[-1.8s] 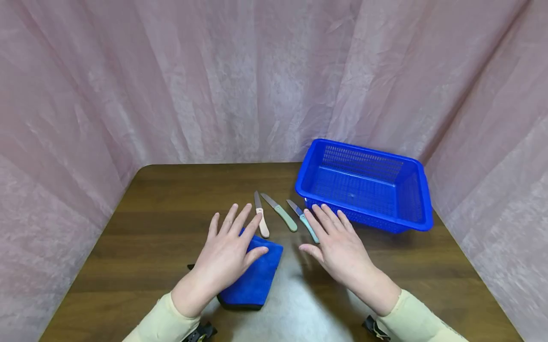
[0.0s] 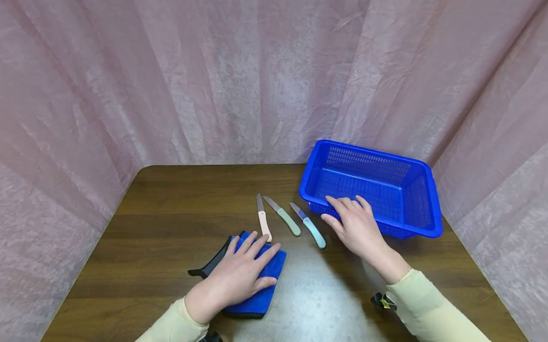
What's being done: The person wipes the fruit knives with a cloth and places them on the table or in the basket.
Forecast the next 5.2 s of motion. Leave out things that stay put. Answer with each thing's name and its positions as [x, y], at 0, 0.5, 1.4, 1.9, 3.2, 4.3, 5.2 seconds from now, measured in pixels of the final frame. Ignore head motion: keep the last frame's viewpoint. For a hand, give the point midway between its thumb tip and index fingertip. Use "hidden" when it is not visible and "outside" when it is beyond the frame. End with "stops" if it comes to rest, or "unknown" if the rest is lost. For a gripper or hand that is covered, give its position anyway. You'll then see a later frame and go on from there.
blue plastic basket: [371, 190] [372, 186] [371, 179] [372, 178] [374, 178] stops
blue cloth with black trim: [250, 277] [250, 277] [249, 276] [250, 276] [248, 276] [247, 274] [253, 256]
right hand: [322, 206] [327, 206] [339, 205] [345, 207] [348, 208] [348, 207] [334, 209]

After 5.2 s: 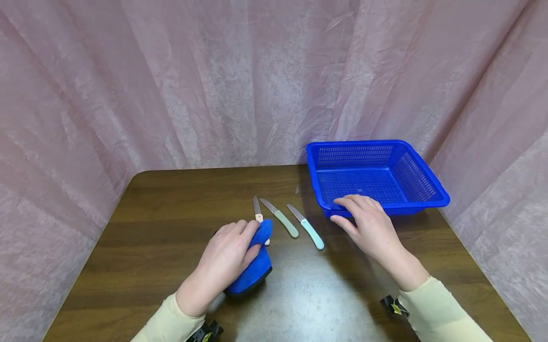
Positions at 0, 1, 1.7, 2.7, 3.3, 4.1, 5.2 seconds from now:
blue cloth with black trim: [250, 260] [256, 244] [252, 245] [255, 248] [252, 249] [252, 246] [257, 237]
fruit knife with light blue handle: [306, 225] [305, 224] [305, 225] [304, 225] [305, 223] [306, 219] [290, 220]
left hand: [257, 235] [266, 216] [263, 215] [270, 220] [267, 223] [264, 219] [270, 211]
right hand: [331, 210] [301, 234] [302, 234] [303, 229] [309, 230] [302, 224] [288, 221]

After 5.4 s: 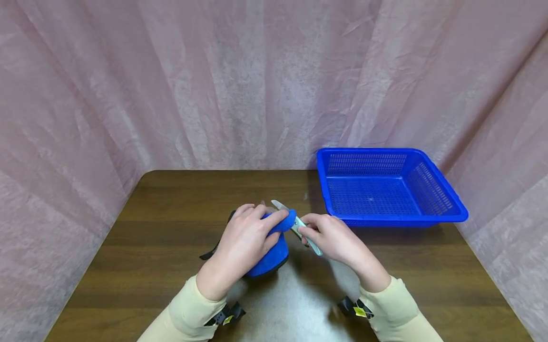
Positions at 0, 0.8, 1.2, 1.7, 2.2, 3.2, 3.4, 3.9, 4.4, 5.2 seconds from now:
blue cloth with black trim: [267, 247] [265, 251] [260, 248] [256, 244] [253, 241] [248, 238] [247, 237] [249, 236] [266, 248] [267, 252]
left hand: [282, 220] [282, 224] [277, 221] [270, 216] [267, 215] [260, 211] [259, 209] [262, 209] [281, 220] [283, 225]

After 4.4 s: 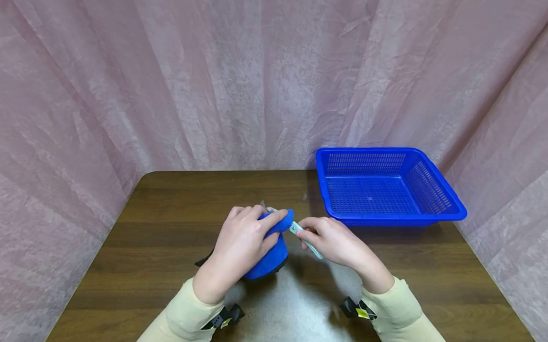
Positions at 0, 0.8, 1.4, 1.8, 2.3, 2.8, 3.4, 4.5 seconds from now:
blue cloth with black trim: [265, 248] [267, 252] [262, 250] [260, 247] [258, 247] [255, 245] stops
left hand: [281, 220] [283, 225] [278, 222] [276, 220] [273, 219] [270, 217] stops

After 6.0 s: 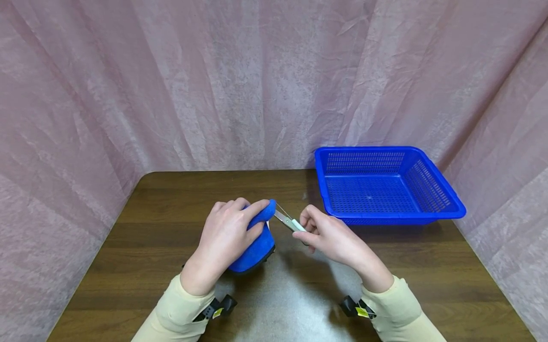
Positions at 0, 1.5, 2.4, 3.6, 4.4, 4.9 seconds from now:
blue cloth with black trim: [252, 240] [258, 244] [263, 251] [257, 246] [254, 243] [251, 240]
left hand: [264, 211] [273, 216] [279, 223] [272, 216] [268, 214] [265, 211]

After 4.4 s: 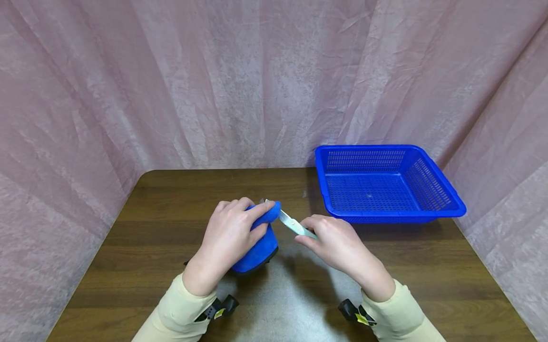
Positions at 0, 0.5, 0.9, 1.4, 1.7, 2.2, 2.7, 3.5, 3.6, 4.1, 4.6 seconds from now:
blue cloth with black trim: [254, 241] [252, 239] [250, 237] [249, 236] [249, 235] [255, 237] [264, 251] [265, 253] [265, 253] [262, 251] [259, 249]
left hand: [269, 212] [266, 209] [263, 208] [260, 205] [259, 203] [266, 207] [280, 222] [281, 225] [281, 224] [277, 222] [274, 219]

